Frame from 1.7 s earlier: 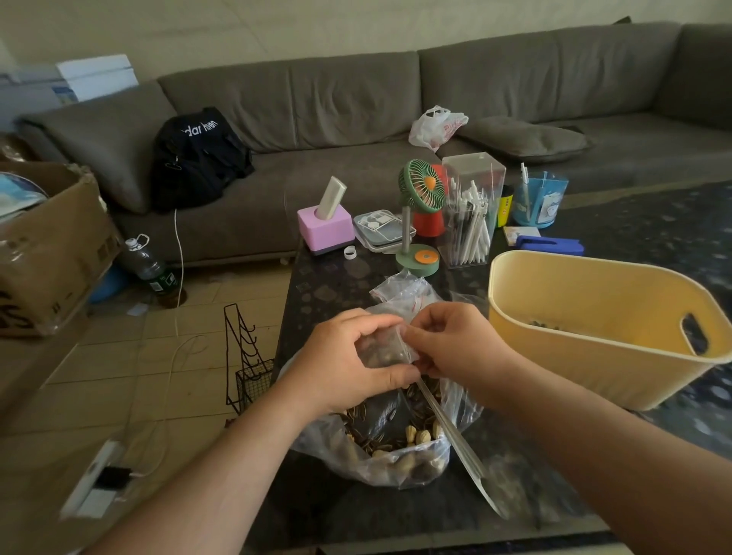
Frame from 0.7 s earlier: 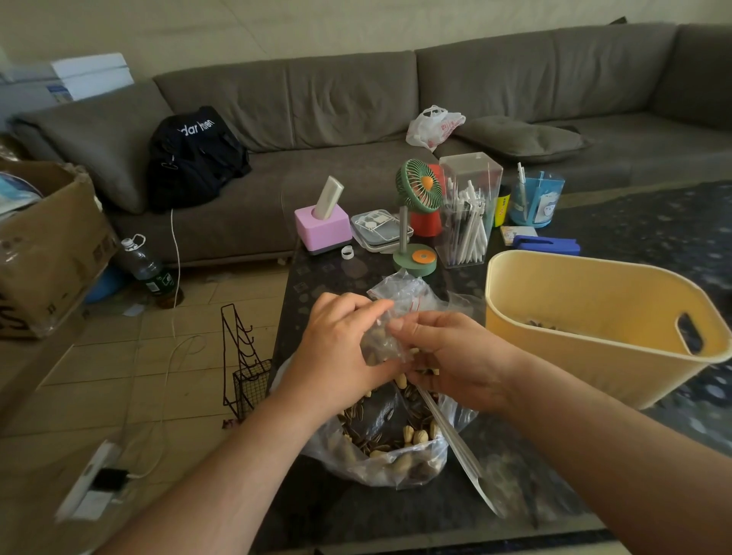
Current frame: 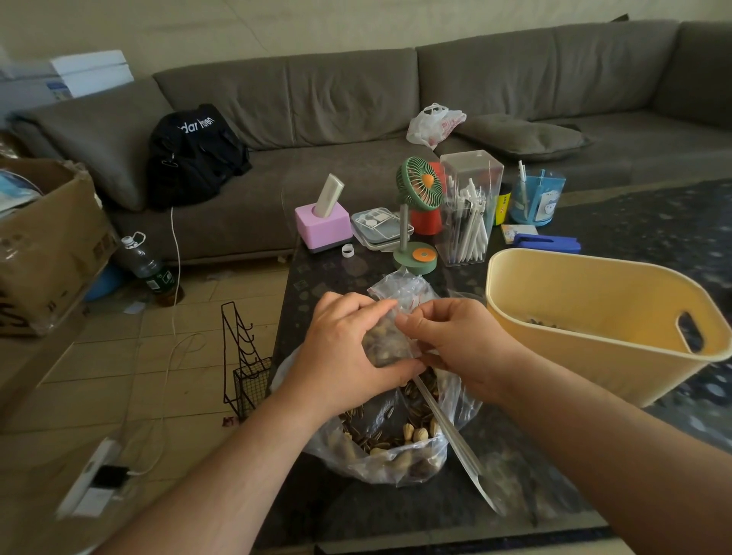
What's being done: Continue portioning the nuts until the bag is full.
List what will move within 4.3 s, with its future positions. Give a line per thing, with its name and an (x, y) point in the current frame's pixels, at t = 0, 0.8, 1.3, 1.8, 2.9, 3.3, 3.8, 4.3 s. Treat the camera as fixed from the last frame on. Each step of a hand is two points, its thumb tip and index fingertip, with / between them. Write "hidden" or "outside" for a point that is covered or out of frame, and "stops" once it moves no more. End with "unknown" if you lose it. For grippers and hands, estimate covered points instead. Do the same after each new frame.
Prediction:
small clear zip bag for nuts: (387, 341) (383, 332) (351, 358) (344, 357) (337, 337) (358, 336) (373, 347) (379, 345)
long metal spoon: (447, 429) (447, 429) (440, 405) (430, 320) (436, 327) (476, 280) (466, 278) (451, 285)
left hand: (420, 363)/(394, 297) (403, 346)/(381, 299) (377, 375)/(369, 336) (375, 376)/(372, 347) (366, 347)/(355, 315) (383, 351)/(371, 306) (399, 359)/(382, 317) (406, 354)/(383, 318)
right hand: (393, 318)/(403, 329) (402, 310)/(410, 331) (445, 407)/(418, 411) (414, 318)/(413, 336) (413, 329)/(402, 339) (459, 279)/(449, 297) (448, 274)/(443, 299) (428, 289)/(437, 311)

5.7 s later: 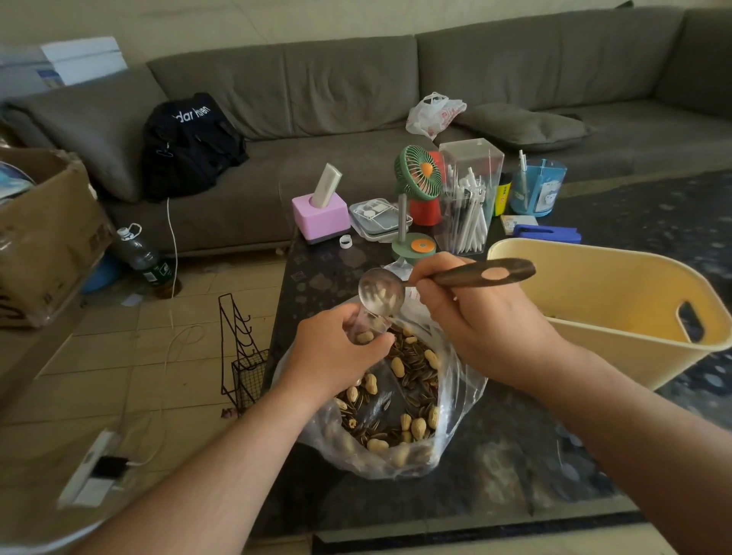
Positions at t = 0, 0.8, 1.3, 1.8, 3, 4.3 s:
small clear zip bag for nuts: (366, 328) (336, 314) (329, 306) (330, 312) (343, 331) (342, 332)
long metal spoon: (444, 278) (400, 323) (397, 327) (396, 328) (451, 291) (445, 286)
left hand: (388, 332)/(381, 328) (357, 309)/(354, 309) (346, 302)/(342, 291) (348, 306)/(341, 300) (362, 345)/(355, 312) (365, 348)/(354, 310)
right hand: (426, 279)/(417, 278) (384, 333)/(386, 344) (381, 328)/(383, 342) (377, 333)/(376, 344) (439, 282)/(432, 301) (427, 292)/(422, 295)

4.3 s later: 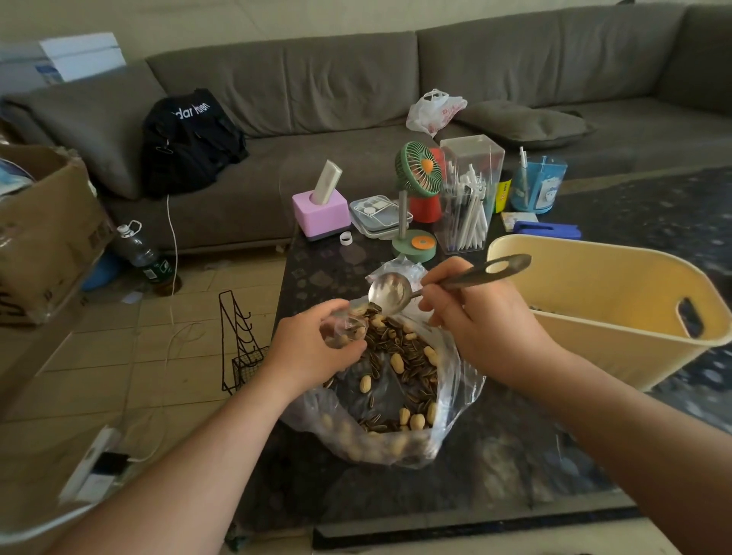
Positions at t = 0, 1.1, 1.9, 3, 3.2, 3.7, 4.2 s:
small clear zip bag for nuts: (343, 328) (331, 297) (326, 303) (358, 329) (355, 328) (355, 315) (378, 329)
long metal spoon: (446, 281) (417, 323) (412, 317) (438, 280) (455, 271) (436, 401) (439, 415)
left hand: (366, 344)/(354, 306) (344, 301)/(311, 271) (340, 306)/(304, 268) (374, 341)/(351, 283) (370, 337)/(343, 280) (353, 304)/(352, 295) (362, 312)/(369, 312)
right hand: (428, 288)/(423, 291) (399, 328)/(400, 336) (392, 319)/(391, 326) (423, 278)/(421, 285) (441, 265)/(441, 286) (423, 384)/(399, 377) (382, 333)/(385, 308)

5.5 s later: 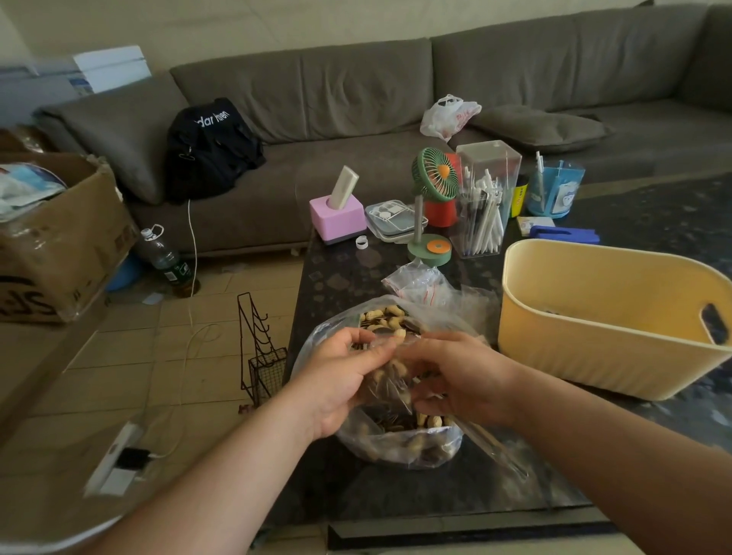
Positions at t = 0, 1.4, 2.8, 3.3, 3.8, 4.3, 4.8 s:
small clear zip bag for nuts: (390, 371) (390, 366) (390, 316) (392, 321) (398, 326) (396, 330) (391, 327)
left hand: (398, 347)/(387, 340) (386, 340)/(382, 339) (405, 333)/(405, 309) (398, 323)/(401, 303) (388, 309)/(389, 294) (387, 305)/(399, 303) (394, 319)/(400, 307)
right hand: (397, 353)/(390, 360) (400, 341)/(399, 355) (407, 324)/(399, 314) (402, 312)/(395, 312) (403, 312)/(401, 294) (409, 298)/(405, 308) (405, 308)/(396, 310)

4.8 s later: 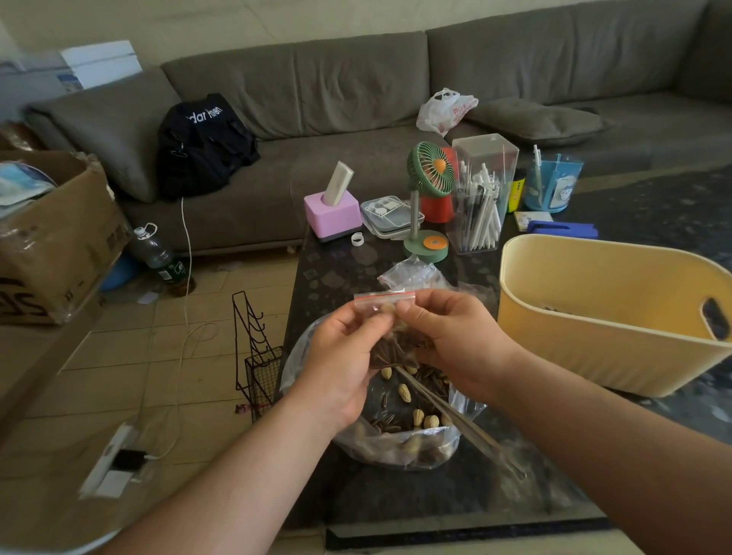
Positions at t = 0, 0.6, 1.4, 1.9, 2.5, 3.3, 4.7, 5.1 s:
small clear zip bag for nuts: (387, 326) (388, 327) (393, 326) (396, 332) (399, 337) (394, 325) (411, 315) (388, 328)
left hand: (389, 317)/(395, 305) (366, 302)/(369, 298) (372, 300)/(382, 301) (381, 305)/(390, 303) (385, 308)/(398, 306) (374, 301)/(387, 301) (403, 314)/(407, 304) (390, 313)/(388, 306)
right hand: (400, 307)/(391, 309) (404, 300)/(403, 307) (404, 299)/(403, 308) (403, 305)/(403, 308) (400, 310)/(397, 313) (407, 307)/(411, 311) (416, 287)/(416, 293) (396, 320)/(394, 316)

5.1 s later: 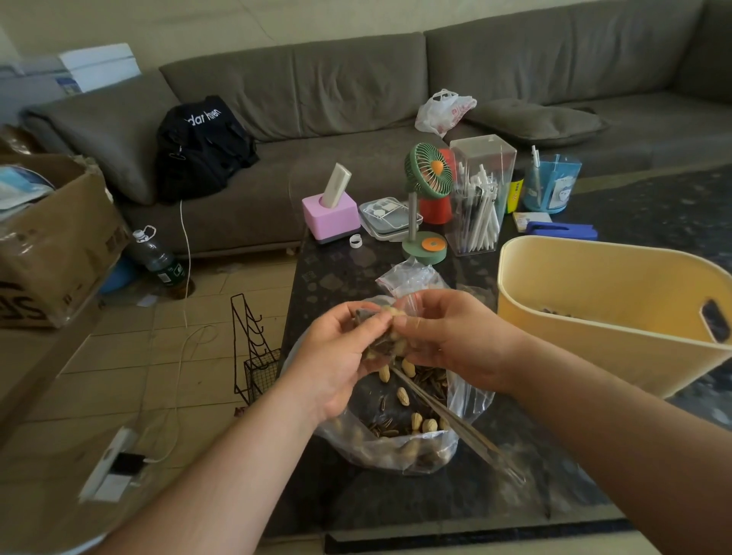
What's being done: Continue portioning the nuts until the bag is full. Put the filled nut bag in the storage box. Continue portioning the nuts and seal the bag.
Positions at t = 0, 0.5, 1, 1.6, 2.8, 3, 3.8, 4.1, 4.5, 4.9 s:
small clear zip bag for nuts: (385, 332) (391, 338) (394, 322) (589, 216) (597, 330) (589, 328) hidden hidden hidden hidden
empty clear zip bag: hidden hidden hidden hidden hidden hidden (408, 278) (415, 295) (410, 272) (399, 283)
left hand: (387, 316)/(385, 309) (379, 305)/(378, 296) (388, 323)/(384, 302) (510, 257)/(495, 254) (503, 297)/(516, 260) (515, 287)/(514, 264) (383, 313)/(381, 273) (377, 314)/(382, 282) (388, 316)/(391, 290) (387, 301)/(388, 296)
right hand: (393, 323)/(391, 320) (394, 323)/(391, 322) (398, 311)/(396, 313) (590, 208)/(603, 186) (626, 327)/(595, 325) (605, 314)/(581, 314) (437, 300)/(420, 288) (442, 326)/(437, 306) (422, 245)/(410, 230) (417, 278)/(411, 262)

